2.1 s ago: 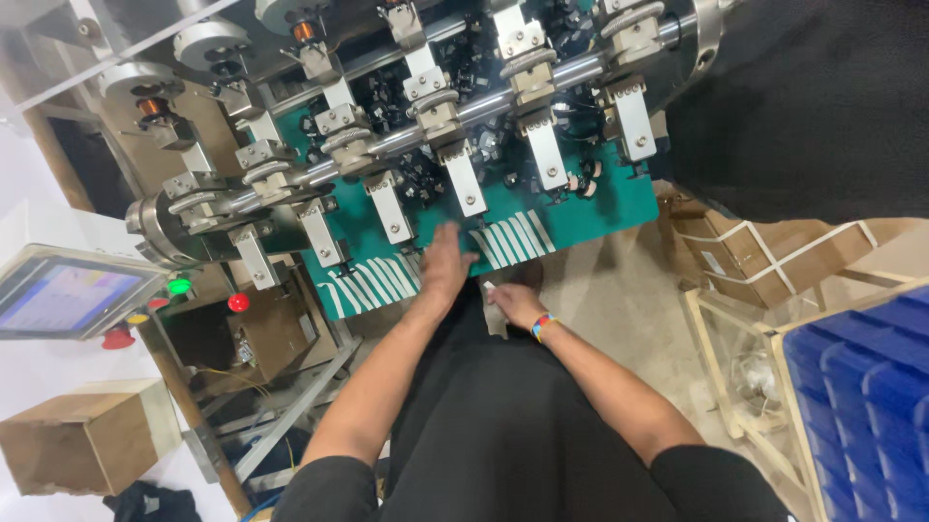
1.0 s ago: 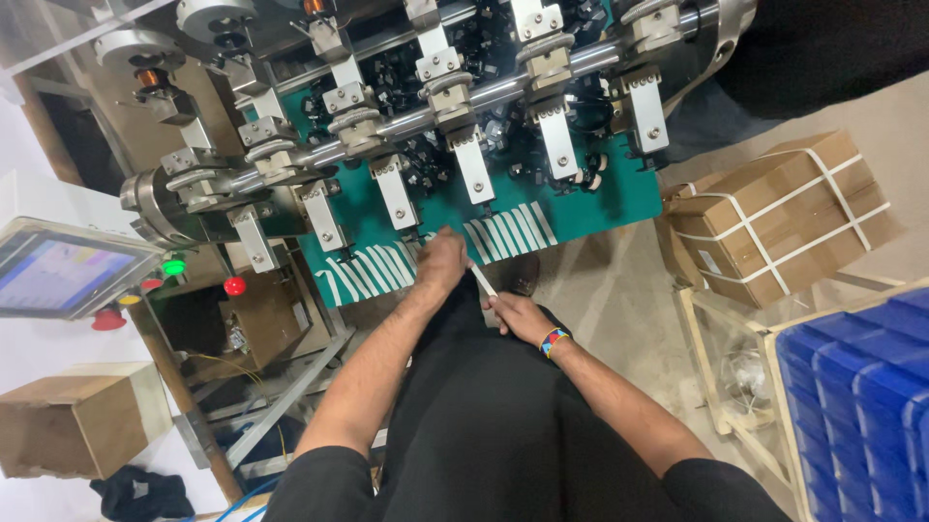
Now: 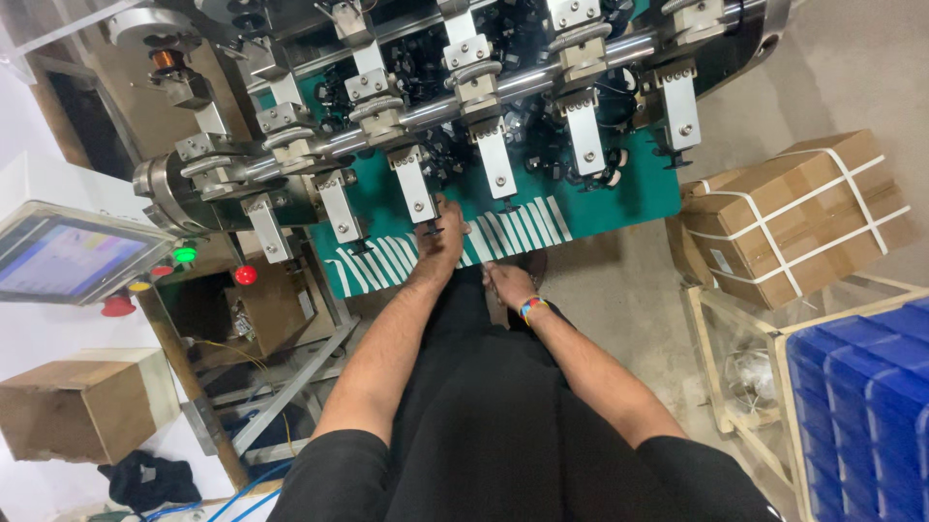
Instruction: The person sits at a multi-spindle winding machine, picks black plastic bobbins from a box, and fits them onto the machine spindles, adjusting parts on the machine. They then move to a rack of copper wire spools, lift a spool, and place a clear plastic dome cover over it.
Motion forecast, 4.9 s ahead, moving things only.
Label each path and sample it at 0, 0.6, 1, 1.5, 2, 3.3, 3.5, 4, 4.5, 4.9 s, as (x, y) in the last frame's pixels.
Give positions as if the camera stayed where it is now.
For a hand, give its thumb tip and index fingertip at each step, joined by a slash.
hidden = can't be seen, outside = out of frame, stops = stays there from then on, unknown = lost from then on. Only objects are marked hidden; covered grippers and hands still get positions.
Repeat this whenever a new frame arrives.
rotating steel shaft with six bobbin holders: (430, 112) (430, 112) (430, 112) (430, 112) (430, 112) (464, 103) (460, 110) (454, 111) (411, 97) (411, 97)
short lever with red ball knob: (245, 274) (245, 274) (245, 274) (245, 274) (245, 268) (243, 247) (252, 261) (247, 265) (237, 265) (237, 265)
left hand: (465, 221)/(459, 211) (468, 241)/(462, 233) (460, 242)/(447, 221) (402, 305)/(395, 302) (240, 262)/(275, 252) (254, 233)/(287, 232) (216, 254)/(256, 231) (187, 247)/(243, 230) (344, 291)/(363, 299) (390, 352)/(397, 366)
right hand: (483, 253)/(480, 278) (481, 274)/(470, 295) (465, 282)/(470, 288) (403, 261)/(380, 239) (782, 107)/(781, 114) (834, 36)/(828, 23) (789, 51)/(786, 41) outside (601, 155)/(622, 127) (540, 172)/(559, 142)

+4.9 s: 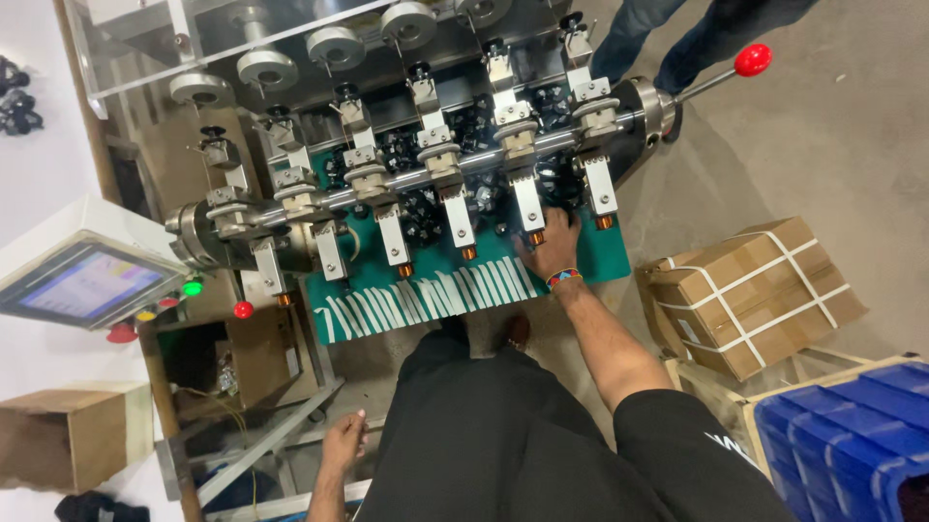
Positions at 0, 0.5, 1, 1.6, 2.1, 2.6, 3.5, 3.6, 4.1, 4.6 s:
black cloth rag: outside outside outside outside outside outside outside outside (141, 510) (253, 466)
small black plastic bobbin: hidden hidden hidden hidden (546, 223) (393, 366) hidden hidden hidden hidden
left hand: (368, 405)/(374, 420) (385, 427)/(385, 439) (394, 448)/(396, 458) (399, 450)/(403, 460) (397, 440)/(399, 449) (404, 423)/(405, 421) (219, 473)/(200, 470) (145, 481)/(107, 492) (154, 517)/(154, 514) (248, 466)/(239, 459)
right hand: (511, 240)/(527, 216) (535, 253)/(543, 219) (523, 244)/(528, 228) (531, 251)/(535, 232) (535, 229)/(542, 211) (385, 384)/(385, 374) (238, 518)/(216, 509) (278, 442)/(262, 426) (300, 427)/(296, 412) (264, 436)/(255, 477)

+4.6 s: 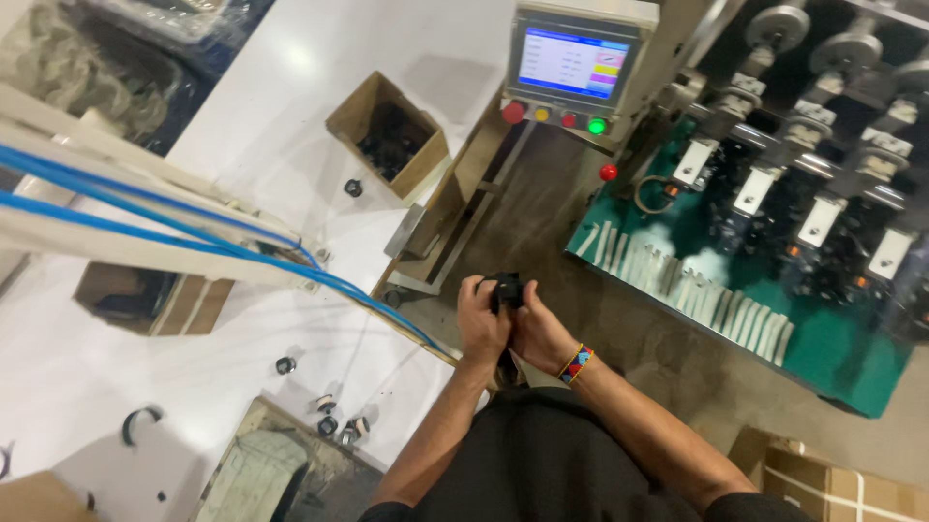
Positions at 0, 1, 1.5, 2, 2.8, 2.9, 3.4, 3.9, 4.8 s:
black cloth rag: (505, 294) (508, 303) (403, 270) hidden hidden hidden hidden hidden (348, 237)
left hand: (508, 291)/(497, 281) (502, 286)/(507, 287) (407, 251)/(393, 258) unknown
right hand: (535, 282)/(484, 304) (497, 295)/(484, 310) (506, 345)/(486, 309) (819, 341)/(839, 325) outside outside outside outside outside

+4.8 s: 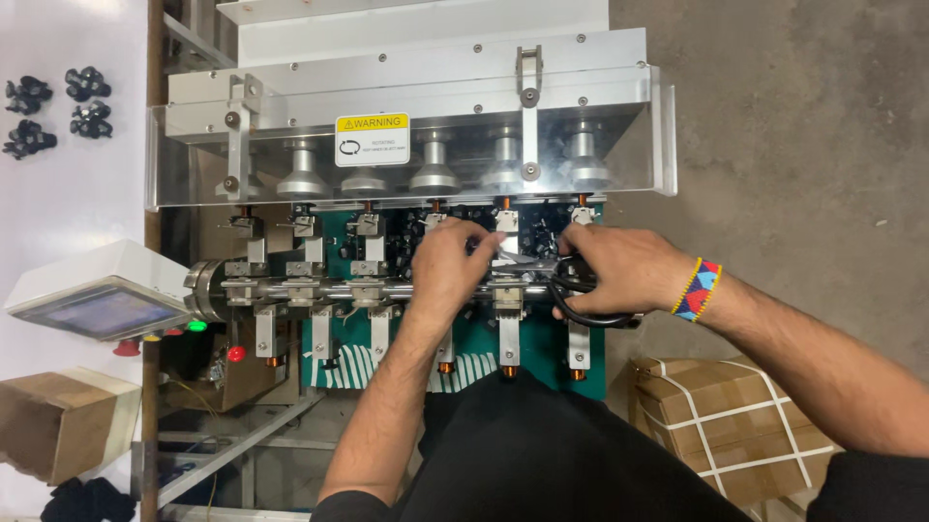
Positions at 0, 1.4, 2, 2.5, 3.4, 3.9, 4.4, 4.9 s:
black-handled scissors: (552, 271) (469, 275) (533, 332) (423, 269) (465, 348) (286, 281) (292, 297) (470, 416)
left hand: (498, 237)/(482, 240) (428, 243)/(421, 245) (462, 236)/(459, 229) (353, 232)/(347, 237) (393, 239)/(392, 237) (227, 236)/(220, 243) (225, 229)/(221, 228) (236, 238)/(236, 239)
right hand: (565, 308)/(571, 248) (485, 299)/(486, 251) (550, 360)/(537, 312) (436, 305)/(441, 251) (484, 366)/(468, 323) (294, 306)/(307, 253) (310, 322)/(307, 283) (480, 437)/(480, 411)

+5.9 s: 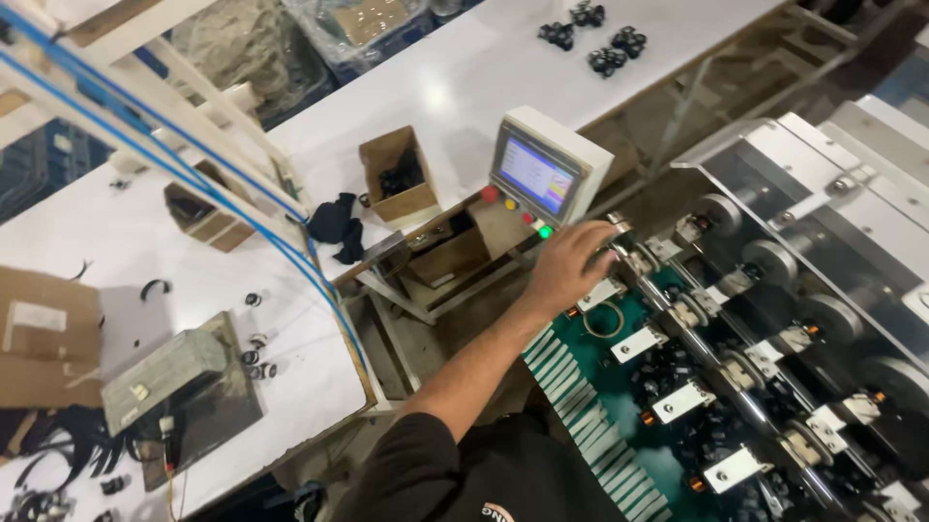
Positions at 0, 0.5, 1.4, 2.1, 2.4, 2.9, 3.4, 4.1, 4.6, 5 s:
black cloth rag: (337, 226) (332, 216) (445, 252) (413, 218) (413, 249) (400, 240) (437, 251) (414, 271) (381, 239) (311, 223)
left hand: (604, 254)/(602, 228) (361, 224)/(331, 198) (401, 239)/(399, 230) (387, 241)/(371, 204) (399, 235)/(386, 212) (375, 240)/(359, 217) (408, 246)/(400, 218) (383, 236)/(399, 240) (384, 230)/(379, 215) (315, 206)/(340, 226)
right hand: (709, 491)/(724, 489) (589, 412)/(597, 407) (455, 258)/(446, 267) (424, 221)/(422, 225) (422, 222)/(413, 245) (422, 242)/(427, 243) (483, 255)/(476, 255) (448, 278)/(446, 268) (426, 238)/(402, 249) (323, 260)/(332, 247)

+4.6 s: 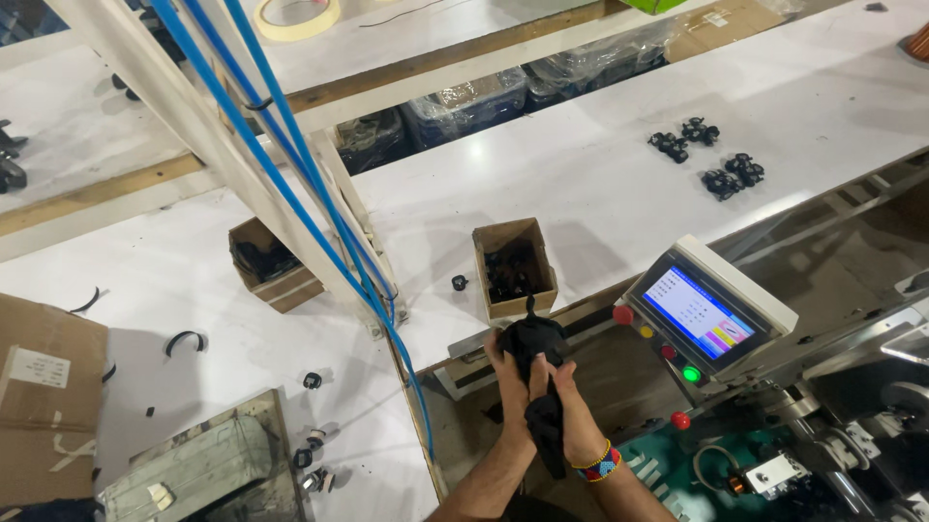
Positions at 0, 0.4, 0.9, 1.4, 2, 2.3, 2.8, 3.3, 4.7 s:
black cloth rag: (539, 370) (488, 355) (448, 313) (419, 286) (460, 334) hidden hidden hidden hidden
short thin piece of wire: (406, 12) (406, 12) (406, 12) outside (647, 469) outside outside outside outside
left hand: (539, 357)/(528, 335) (471, 321)/(488, 344) (451, 303)/(441, 309) (431, 314)/(412, 288) (610, 446)/(623, 434) outside outside unknown
right hand: (570, 366)/(525, 364) (496, 404)/(476, 368) (542, 9)/outside outside (648, 475)/(636, 477) outside outside outside outside

